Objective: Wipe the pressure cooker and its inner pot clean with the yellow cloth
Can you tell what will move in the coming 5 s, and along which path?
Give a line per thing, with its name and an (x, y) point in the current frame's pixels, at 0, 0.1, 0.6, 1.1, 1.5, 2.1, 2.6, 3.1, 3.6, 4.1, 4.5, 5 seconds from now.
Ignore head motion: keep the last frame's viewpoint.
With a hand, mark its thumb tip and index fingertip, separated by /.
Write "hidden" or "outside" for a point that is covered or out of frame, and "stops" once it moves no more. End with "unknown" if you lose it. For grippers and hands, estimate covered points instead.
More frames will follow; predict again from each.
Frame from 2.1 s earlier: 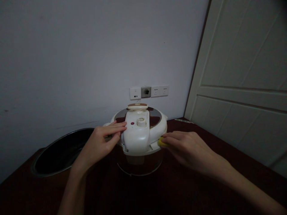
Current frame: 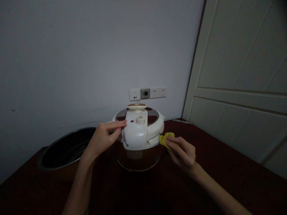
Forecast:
yellow cloth: (166, 140) (152, 151) (164, 149) (153, 202) (96, 154) (129, 133) (132, 127) (142, 124) (159, 143) (163, 135) (179, 154) (177, 159)
left hand: (122, 128)/(128, 125) (122, 128)/(128, 125) (117, 126)/(124, 123) outside/(152, 186) (100, 151)/(96, 148) (129, 138)/(129, 138) (127, 128)/(134, 126) (138, 126)/(143, 121) (157, 144)/(155, 139) (162, 138)/(161, 137) (185, 161)/(185, 156) (177, 159)/(174, 147)
right hand: (167, 149)/(162, 145) (159, 155)/(154, 152) (172, 158)/(165, 152) (159, 211)/(152, 197) (168, 192)/(160, 184) (169, 194)/(161, 193) (168, 198)/(162, 199) unknown

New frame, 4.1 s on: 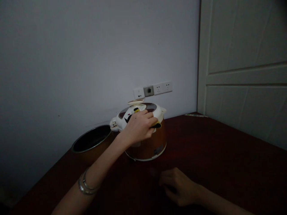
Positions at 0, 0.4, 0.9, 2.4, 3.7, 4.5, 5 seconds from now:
yellow cloth: (155, 125) (165, 139) (174, 148) (153, 148) (171, 134) (153, 159) (133, 156)
left hand: (154, 127)/(154, 126) (169, 144)/(172, 141) (158, 141)/(159, 132) (130, 125)/(133, 120) stops
right hand: (168, 193)/(162, 192) (171, 157)/(169, 140) (178, 151)/(177, 144) (157, 155)/(151, 150) (170, 134)/(170, 131) (157, 164)/(154, 160) (125, 165)/(125, 164)

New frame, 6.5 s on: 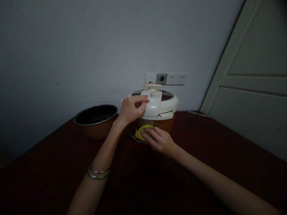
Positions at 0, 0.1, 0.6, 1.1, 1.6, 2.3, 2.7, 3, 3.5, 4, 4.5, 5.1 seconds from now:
yellow cloth: (143, 133) (144, 136) (150, 144) (135, 142) (160, 136) (153, 132) (149, 133) (144, 138) (142, 150) (137, 129) (136, 126) (123, 120)
left hand: (144, 103)/(150, 102) (144, 102)/(150, 102) (130, 100)/(134, 96) (138, 149)/(141, 132) (141, 141)/(141, 139) (143, 128)/(140, 131) (143, 128)/(140, 131) (142, 130)/(140, 132) (141, 142)/(138, 139) (139, 121)/(133, 120) (137, 118)/(133, 117) (124, 113)/(122, 114)
right hand: (149, 137)/(142, 132) (148, 141)/(142, 137) (153, 152)/(146, 147) (140, 149)/(135, 142) (161, 139)/(157, 131) (155, 132)/(156, 131) (150, 131)/(153, 132) (145, 135)/(147, 135) (145, 153)/(141, 137) (158, 170)/(149, 166) stops

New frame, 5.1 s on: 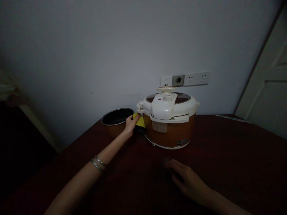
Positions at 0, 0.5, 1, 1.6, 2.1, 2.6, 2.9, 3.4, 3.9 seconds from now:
yellow cloth: (139, 122) (144, 133) (154, 142) (175, 155) (177, 157) (162, 146) (174, 153) (213, 173) (209, 159)
left hand: (140, 115)/(138, 116) (145, 126)/(146, 129) (154, 138)/(155, 137) (174, 149)/(175, 151) (163, 152)/(166, 150) (150, 147)/(152, 149) (143, 133)/(145, 135) (135, 91)/(136, 90) (147, 99)/(146, 106)
right hand: (174, 175)/(164, 171) (174, 175)/(163, 169) (175, 176)/(164, 172) (179, 164)/(178, 160) (182, 165)/(173, 152) (163, 153)/(157, 148) (177, 162)/(169, 153) (212, 164)/(203, 151) (200, 101)/(196, 106)

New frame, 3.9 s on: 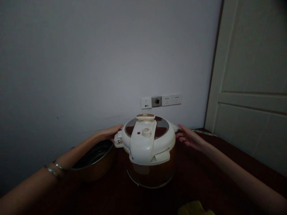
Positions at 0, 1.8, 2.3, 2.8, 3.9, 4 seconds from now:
yellow cloth: (195, 209) (195, 209) (195, 209) (195, 209) (201, 160) (188, 163)
white and brown pressure cooker: (148, 150) (151, 148) (156, 150) (155, 155) (152, 159) (152, 159)
left hand: (127, 127)/(127, 134) (134, 172)/(148, 165) (145, 181)/(156, 165) (143, 194)/(146, 177) (112, 144)/(115, 141) (113, 143)/(115, 139)

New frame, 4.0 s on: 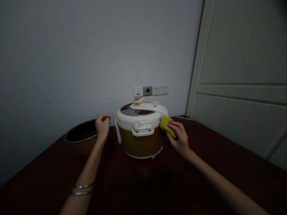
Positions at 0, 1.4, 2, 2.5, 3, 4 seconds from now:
yellow cloth: (167, 126) (119, 130) (120, 141) (137, 154) (164, 142) (123, 135)
left hand: (109, 120)/(111, 118) (113, 126)/(118, 122) stops
right hand: (168, 130)/(168, 124) (115, 141)/(112, 135) (117, 152)/(116, 148) (140, 165)/(134, 163) (167, 149)/(163, 148) (120, 146)/(117, 141)

